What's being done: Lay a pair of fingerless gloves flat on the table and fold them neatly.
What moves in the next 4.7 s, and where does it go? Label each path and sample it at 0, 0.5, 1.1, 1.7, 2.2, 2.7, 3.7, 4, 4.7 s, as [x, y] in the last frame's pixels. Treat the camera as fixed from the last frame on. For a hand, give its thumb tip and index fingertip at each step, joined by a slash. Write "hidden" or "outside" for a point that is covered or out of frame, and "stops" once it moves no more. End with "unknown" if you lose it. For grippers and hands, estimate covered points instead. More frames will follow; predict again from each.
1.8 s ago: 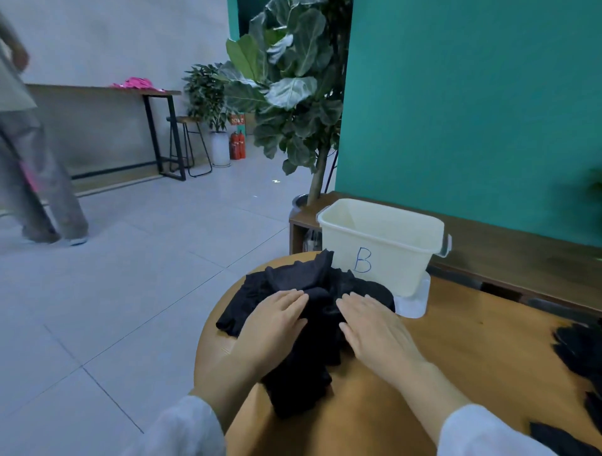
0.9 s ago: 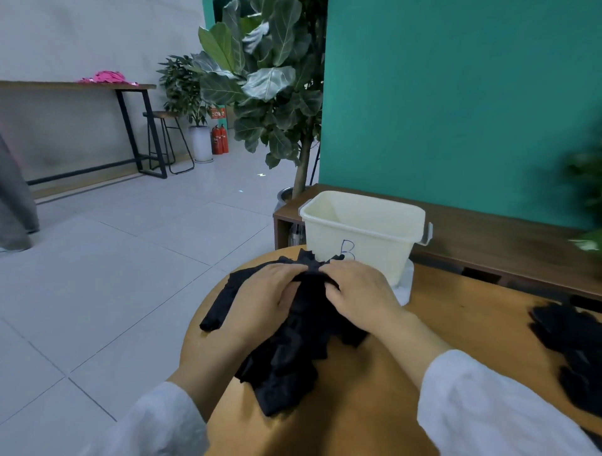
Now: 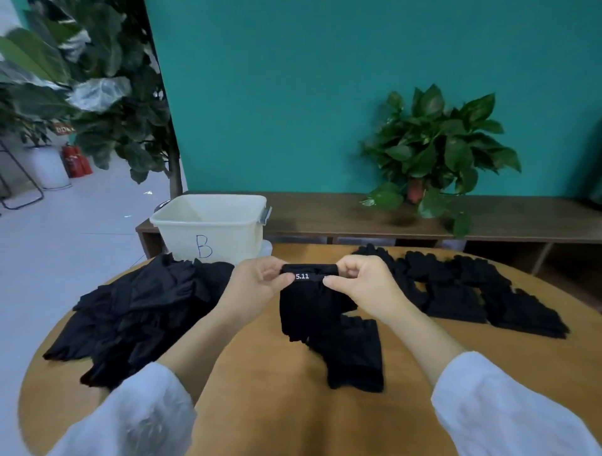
black fingerless glove: [310, 301] [317, 273] [328, 292] [348, 279] [354, 294] [353, 334] [351, 335] [361, 337] [358, 347]
left hand: [290, 276]/[297, 275] [333, 274]/[330, 254] [317, 271]/[325, 265] [329, 269]/[334, 260] [339, 288]/[341, 279] [326, 362]/[340, 349] [321, 366]/[340, 345] [344, 333]/[350, 312] [365, 353]/[350, 320]
right hand: [325, 280]/[336, 288] [324, 261]/[311, 254] [341, 269]/[339, 252] [361, 270]/[373, 269] [365, 291]/[374, 287] [374, 364]/[369, 355] [396, 380]/[376, 359] [408, 365]/[387, 346] [366, 346]/[359, 318]

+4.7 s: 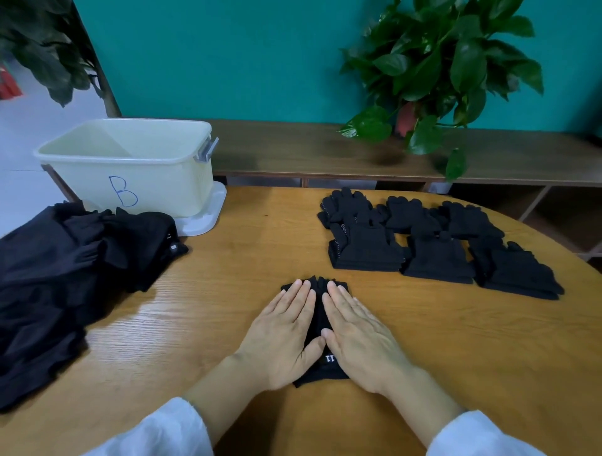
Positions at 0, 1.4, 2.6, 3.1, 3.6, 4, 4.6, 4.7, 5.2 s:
black fingerless glove: [319, 324] [319, 350] [321, 312] [322, 312] [327, 316] [430, 329] [544, 338] [548, 334] [548, 318]
black fingerless glove: [322, 372] [311, 393] [320, 334] [322, 337] [332, 342] [458, 359] outside outside outside
left hand: [327, 334]/[314, 286] [286, 443]/[299, 393] [299, 313]/[288, 328] [316, 351]/[314, 308] [325, 353]/[318, 310] [447, 375]/[446, 327] [578, 360]/[582, 325] [580, 352]/[586, 319] [577, 340]/[582, 302]
right hand: [328, 326]/[324, 284] outside/[326, 405] [341, 317]/[356, 328] [341, 337]/[337, 304] [347, 347]/[344, 321] [466, 371]/[473, 344] outside outside [601, 350]/outside

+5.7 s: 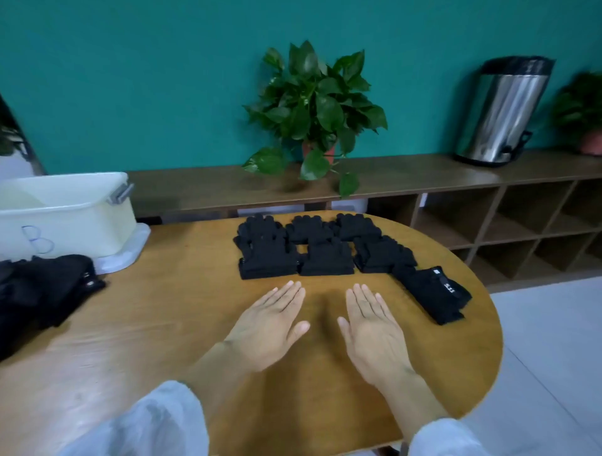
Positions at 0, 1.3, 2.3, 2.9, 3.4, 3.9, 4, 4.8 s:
black fingerless glove: hidden hidden hidden outside [82, 328] [138, 345] [153, 329] [214, 324]
left hand: [309, 320]/[305, 280] outside outside [2, 347]/[17, 311] [92, 315]/[98, 310] [151, 300]/[153, 301] [162, 294]/[160, 299] [202, 369]/[205, 353]
right hand: [345, 308]/[355, 312] [14, 334]/outside [22, 354]/[7, 320] [55, 306]/[37, 304] [148, 305]/[126, 298] [191, 285]/[197, 290] [204, 283]/[209, 286] [239, 361]/[239, 344]

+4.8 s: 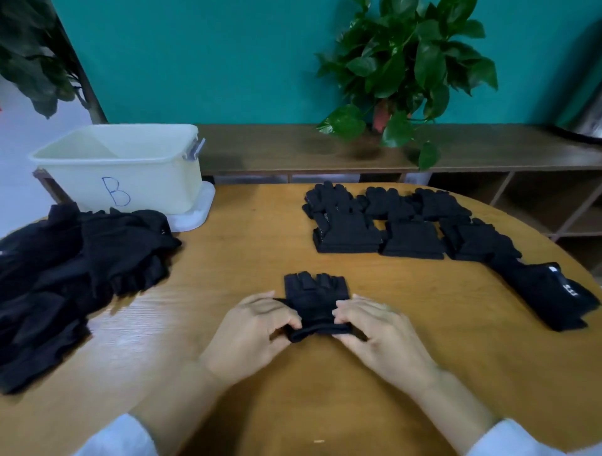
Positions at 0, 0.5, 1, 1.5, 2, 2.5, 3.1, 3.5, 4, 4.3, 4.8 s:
black fingerless glove: [316, 306] [315, 337] [310, 334] stops
black fingerless glove: [127, 250] [127, 250] [127, 250] [127, 250] [127, 250] [128, 255] [117, 254] [131, 237] [146, 225] [216, 249] [278, 259]
left hand: [292, 346]/[300, 332] [284, 334]/[306, 314] [308, 340]/[303, 290] [238, 317]/[230, 275] [93, 304]/[90, 270] [89, 223]/[76, 202] [86, 219]/[84, 211] [87, 197]/[77, 196] [103, 183]/[98, 183] [182, 211]/[173, 211] [253, 222]/[247, 221]
right hand: [334, 344]/[335, 327] [341, 338]/[332, 315] [313, 336]/[315, 293] [294, 303]/[287, 273] [151, 291]/[151, 266] [114, 225]/[128, 221] [125, 226]/[119, 212] [145, 198]/[134, 190] [167, 190]/[153, 184] [238, 208]/[228, 203] [304, 220]/[299, 212]

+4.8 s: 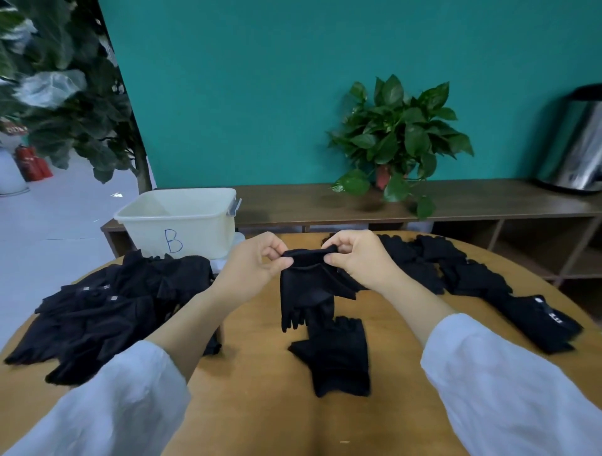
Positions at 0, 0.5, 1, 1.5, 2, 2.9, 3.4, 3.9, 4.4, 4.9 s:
black fingerless glove: [309, 286] [306, 250] [342, 281] [391, 267] [413, 347] stops
black fingerless glove: [213, 340] [213, 340] [213, 340] [213, 340] [213, 340] [213, 340] [213, 340] [213, 340] [213, 340] [187, 330]
left hand: [291, 259]/[287, 257] [329, 257]/[325, 241] [330, 268]/[334, 265] [380, 261]/[385, 252] [395, 389]/[415, 380] [419, 365]/[400, 325] [364, 326]/[355, 292] [238, 342]/[235, 308] [174, 363]/[173, 322] [171, 361]/[174, 325]
right hand: [326, 257]/[322, 251] [314, 247]/[311, 236] [354, 270]/[352, 248] [405, 264]/[407, 259] [453, 402]/[437, 383] [420, 352]/[416, 321] [403, 324]/[402, 318] [287, 331]/[286, 319] [188, 363]/[181, 331] [180, 344]/[177, 342]

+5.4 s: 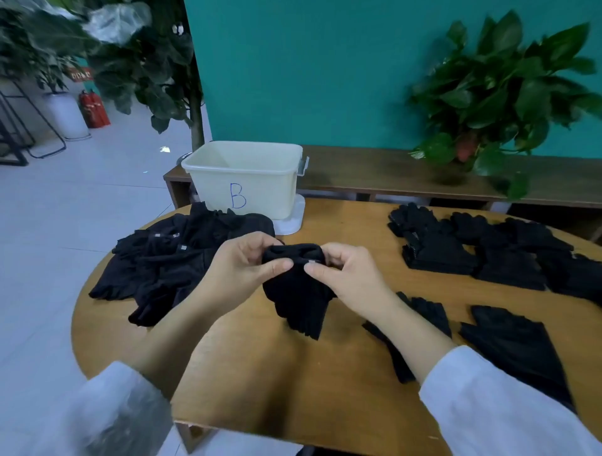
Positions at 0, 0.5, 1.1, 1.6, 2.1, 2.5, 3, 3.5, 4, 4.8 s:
black fingerless glove: [299, 287] [362, 271] [396, 244] [421, 269] [497, 282] [515, 273] [516, 321] [502, 341] [497, 344] [496, 349]
left hand: [289, 264]/[285, 256] [349, 240]/[345, 230] [416, 235]/[415, 219] [433, 250]/[435, 243] [486, 267]/[493, 256] [510, 265]/[509, 250] [509, 330]/[523, 322] [484, 361]/[493, 364] [482, 366]/[493, 365] [510, 354]/[467, 302]
right hand: [307, 269]/[303, 265] [381, 242]/[393, 257] [426, 247]/[408, 221] [460, 255]/[451, 256] [535, 263]/[573, 287] [552, 260]/[546, 263] [558, 334]/[552, 326] [564, 380]/[530, 358] [563, 401]/[530, 370] [525, 343]/[514, 304]

